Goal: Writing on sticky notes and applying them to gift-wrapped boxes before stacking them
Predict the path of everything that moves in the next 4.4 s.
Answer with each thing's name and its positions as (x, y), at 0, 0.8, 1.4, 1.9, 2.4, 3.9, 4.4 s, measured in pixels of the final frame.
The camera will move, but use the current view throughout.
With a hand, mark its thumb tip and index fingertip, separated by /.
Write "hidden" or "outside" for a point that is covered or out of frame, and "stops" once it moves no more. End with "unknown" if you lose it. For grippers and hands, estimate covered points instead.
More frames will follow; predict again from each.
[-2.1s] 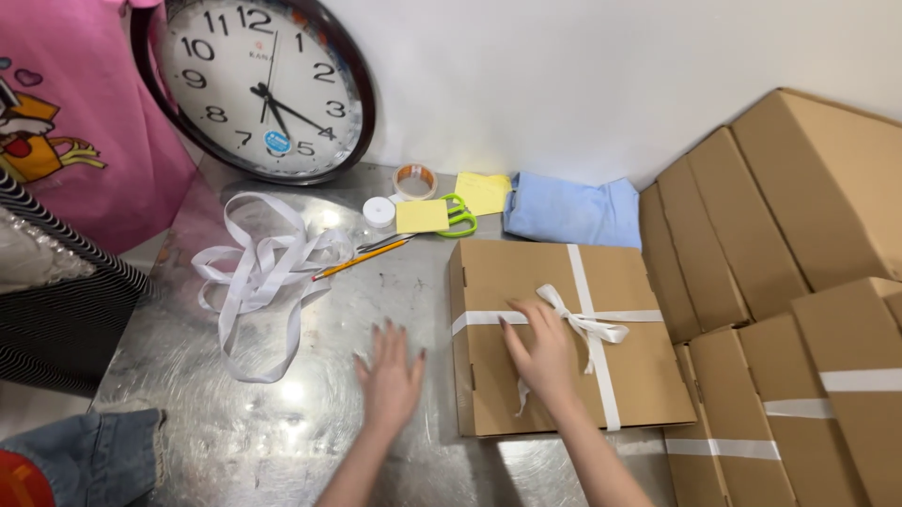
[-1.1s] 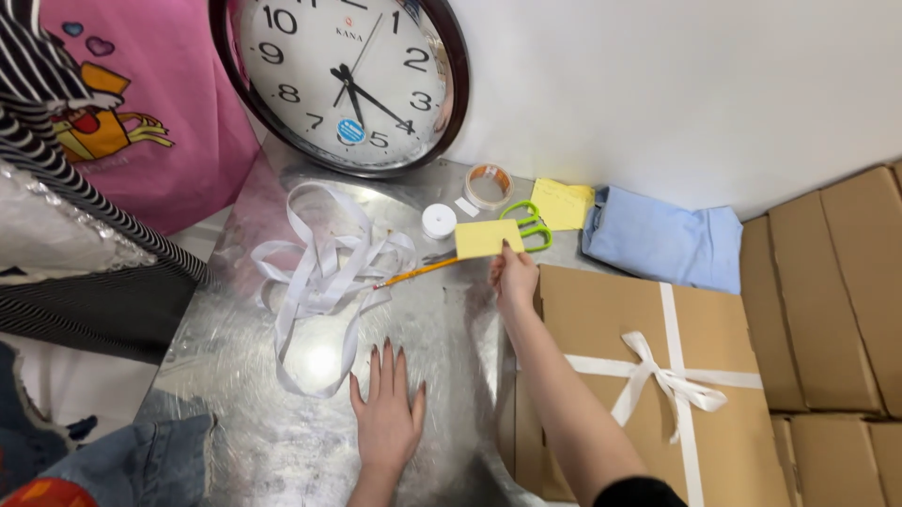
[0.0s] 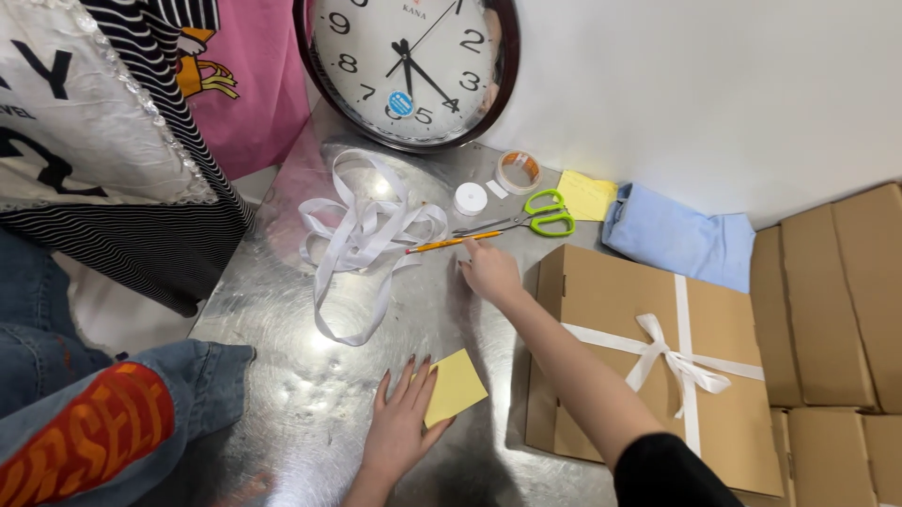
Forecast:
yellow sticky note pad: (450, 389) (445, 373) (443, 364) (438, 373) stops
orange pencil: (454, 242) (453, 250) (456, 259) (515, 349) (470, 340) (480, 372) (472, 362)
left hand: (451, 417)/(434, 371) (448, 403)/(429, 358) (447, 392)/(428, 345) (435, 402)/(404, 355) stops
right hand: (465, 263)/(469, 249) (463, 252)/(455, 249) (469, 266)/(473, 262) (517, 330)/(495, 339) (429, 344)/(445, 350) (412, 353)/(415, 367) (413, 349)/(426, 370)

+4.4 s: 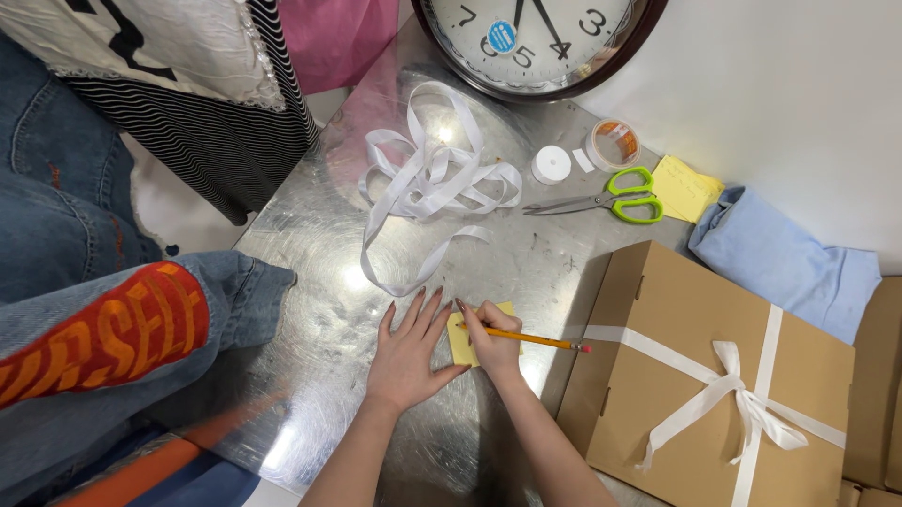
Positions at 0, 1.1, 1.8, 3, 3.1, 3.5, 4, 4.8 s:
right hand: (463, 308)/(471, 332) (458, 306)/(470, 334) (462, 307)/(472, 331) (465, 303)/(475, 330) (466, 304)/(476, 331) (466, 303)/(475, 330) (471, 302)/(479, 331) (480, 299)/(482, 326)

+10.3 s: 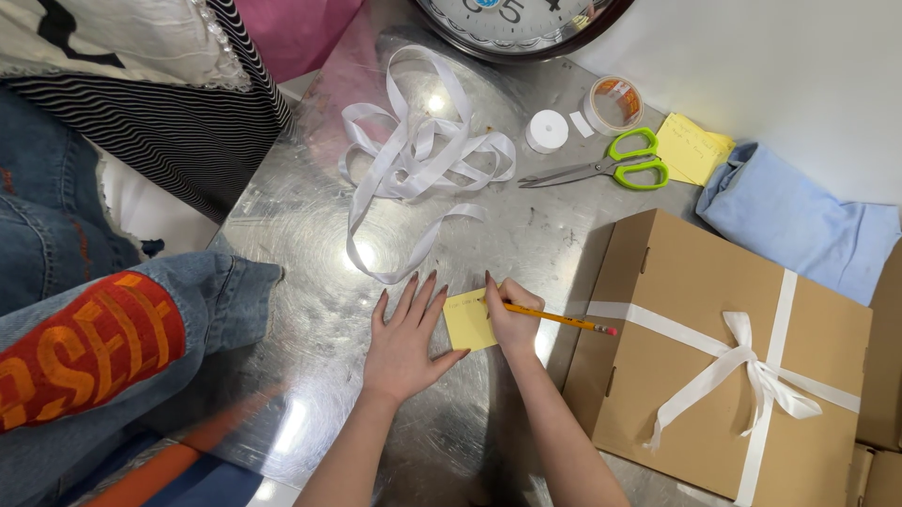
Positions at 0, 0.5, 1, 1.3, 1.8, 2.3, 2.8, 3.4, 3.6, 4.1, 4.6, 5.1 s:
orange pencil: (548, 315) (547, 317) (550, 315) (551, 314) (552, 314) (552, 312) (553, 315) (556, 312) (556, 315) (576, 313) (565, 327) (562, 324)
right hand: (489, 280)/(495, 312) (486, 280)/(494, 311) (489, 278)/(496, 310) (493, 280)/(498, 311) (494, 279)/(499, 310) (497, 283)/(500, 313) (499, 279)/(503, 310) (502, 281)/(504, 312) (500, 279)/(503, 310) (513, 271)/(510, 300) (500, 280)/(502, 280) (503, 275)/(497, 297)

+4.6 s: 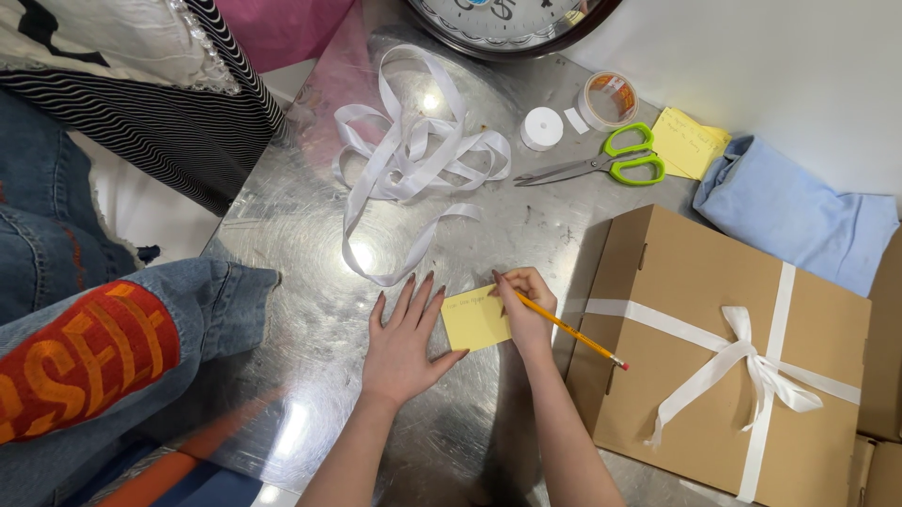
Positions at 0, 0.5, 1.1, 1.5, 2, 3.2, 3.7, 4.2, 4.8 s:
right hand: (498, 279)/(500, 280) (500, 274)/(495, 297) (496, 277)/(501, 304) (495, 278)/(501, 307) (498, 277)/(502, 308) (502, 279)/(506, 308) stops

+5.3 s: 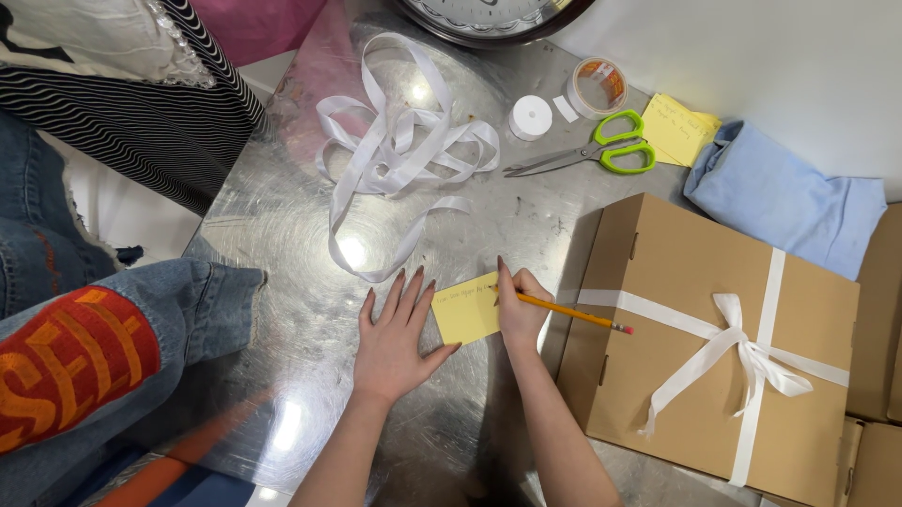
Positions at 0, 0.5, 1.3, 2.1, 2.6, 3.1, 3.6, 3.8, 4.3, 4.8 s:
orange pencil: (562, 310) (562, 310) (563, 309) (517, 343) (515, 324) (509, 327) (510, 324) stops
right hand: (501, 267)/(503, 299) (503, 266)/(504, 299) (507, 269)/(507, 301) (447, 299)/(455, 294) (447, 295)/(459, 322) (441, 295)/(455, 322) (439, 296)/(457, 323) (444, 294)/(460, 322) stops

